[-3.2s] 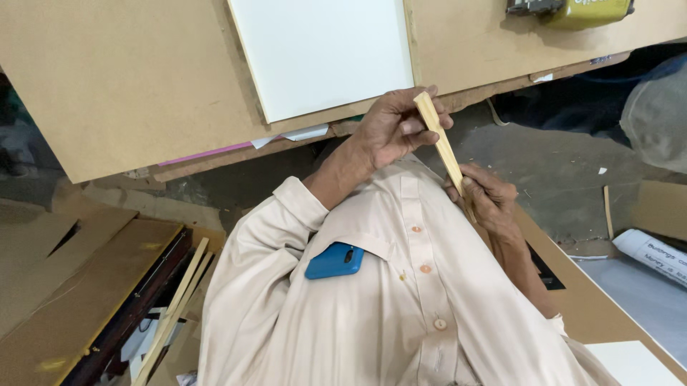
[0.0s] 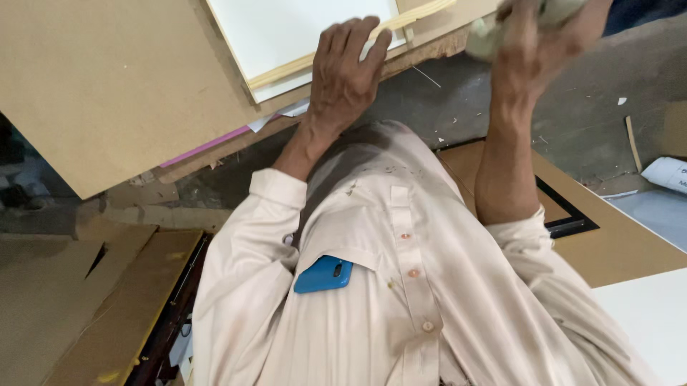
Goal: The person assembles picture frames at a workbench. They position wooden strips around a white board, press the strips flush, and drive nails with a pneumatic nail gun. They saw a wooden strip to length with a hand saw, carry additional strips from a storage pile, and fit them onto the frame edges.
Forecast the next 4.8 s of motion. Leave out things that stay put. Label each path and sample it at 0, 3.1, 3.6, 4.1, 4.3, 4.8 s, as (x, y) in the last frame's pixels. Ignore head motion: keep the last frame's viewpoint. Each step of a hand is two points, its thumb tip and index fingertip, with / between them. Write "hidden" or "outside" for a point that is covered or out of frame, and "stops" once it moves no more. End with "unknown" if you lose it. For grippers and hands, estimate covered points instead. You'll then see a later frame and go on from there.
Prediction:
hand saw with pale handle: (513, 21) (469, 126) (449, 131) (437, 88) (440, 116) (436, 60)
right hand: (524, 9)/outside (439, 119)/(454, 109) (429, 131)/(443, 125) (424, 101)/(440, 97) (429, 127)/(442, 122) (427, 105)/(442, 100)

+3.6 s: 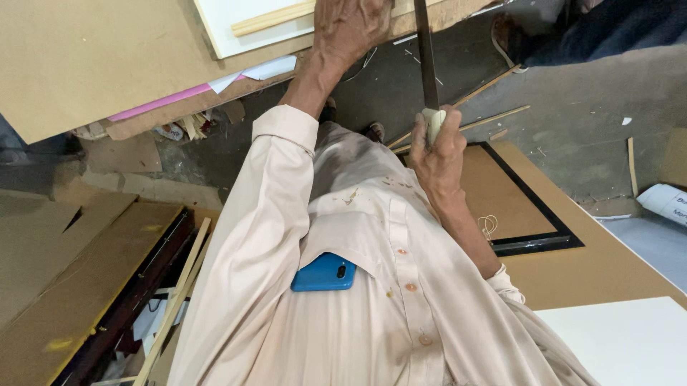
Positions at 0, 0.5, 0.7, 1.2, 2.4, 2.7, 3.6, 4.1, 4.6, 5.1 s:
hand saw with pale handle: (428, 73) (417, 9) (419, 51) outside (412, 18) outside (386, 47) outside outside outside
short pale wooden strip: hidden hidden (338, 2) outside outside outside outside (325, 20) (296, 127) (288, 88)
right hand: (421, 107)/(437, 101) (419, 73)/(437, 69) (422, 103)/(437, 98) (422, 78)/(440, 73) (421, 98)/(436, 98) (420, 72)/(436, 70) (434, 109)/(446, 106) (476, 14)/outside (410, 101)/(411, 53) (337, 143)/(338, 103)

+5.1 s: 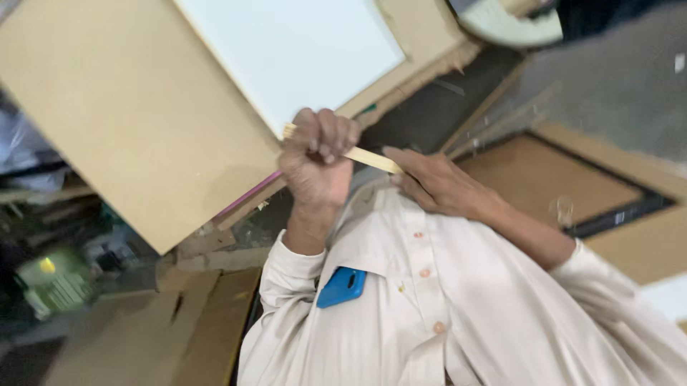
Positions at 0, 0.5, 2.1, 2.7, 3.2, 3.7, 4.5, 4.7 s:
short pale wooden strip: (352, 153) (324, 121) hidden hidden hidden (411, 238) (410, 252) (402, 231)
pale wooden strip: hidden hidden hidden (418, 197) (418, 199) (434, 242) (394, 247) (383, 243)
long thin wooden strip: hidden hidden hidden (413, 191) (423, 193) (443, 221) (502, 301) (529, 290)
left hand: (298, 120)/(312, 144) (347, 115)/(363, 125) (217, 106)/(189, 109) unknown
right hand: (397, 183)/(390, 150) (374, 196)/(386, 155) (411, 231)/(413, 232) (414, 187)/(425, 194) (414, 194)/(427, 197) (411, 245)/(407, 244) (491, 325)/(496, 313) (535, 325)/(543, 313)

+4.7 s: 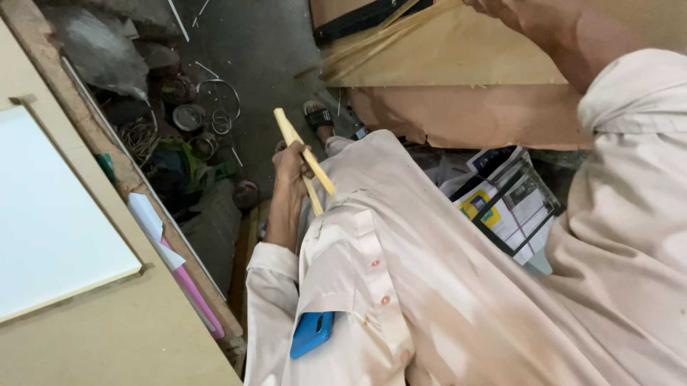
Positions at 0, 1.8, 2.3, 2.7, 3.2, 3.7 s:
short pale wooden strip: (304, 152) (275, 162) (276, 168) (287, 152) (254, 84) (189, 119)
pale wooden strip: (306, 180) (285, 190) (288, 193) (274, 164) (235, 106) (161, 168)
long thin wooden strip: (413, 24) hidden hidden hidden (440, 34) (440, 34)
left hand: (303, 143)/(307, 148) (268, 154)/(272, 159) (270, 160)/(274, 163) (271, 138)/(278, 140) (233, 78)/(237, 68) (91, 135)/(128, 135)

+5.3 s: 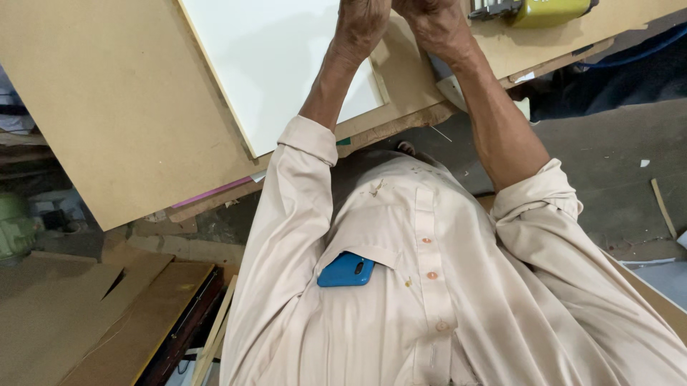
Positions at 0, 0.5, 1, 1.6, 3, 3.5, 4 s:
hand saw with pale handle: (443, 77) (443, 77) (441, 63) (461, 131) (412, 98) (421, 135) (423, 133)
short pale wooden strip: hidden hidden (260, 62) (302, 100) hidden (306, 102) (307, 100)

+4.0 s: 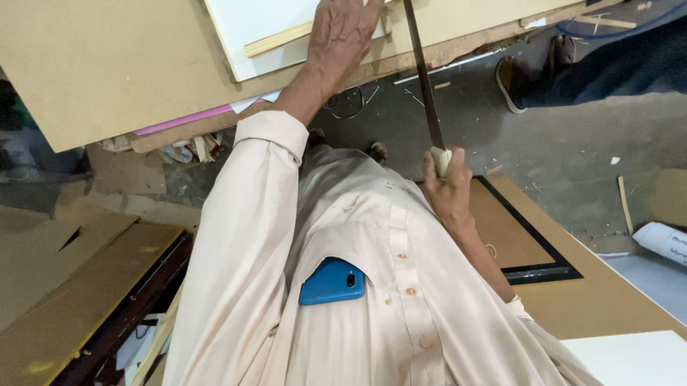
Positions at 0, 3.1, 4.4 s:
hand saw with pale handle: (426, 91) (416, 65) (420, 101)
short pale wooden strip: (311, 24) (82, 70) (82, 70)
right hand: (425, 150)/(438, 150) (411, 119)/(425, 118) (417, 142)/(430, 138)

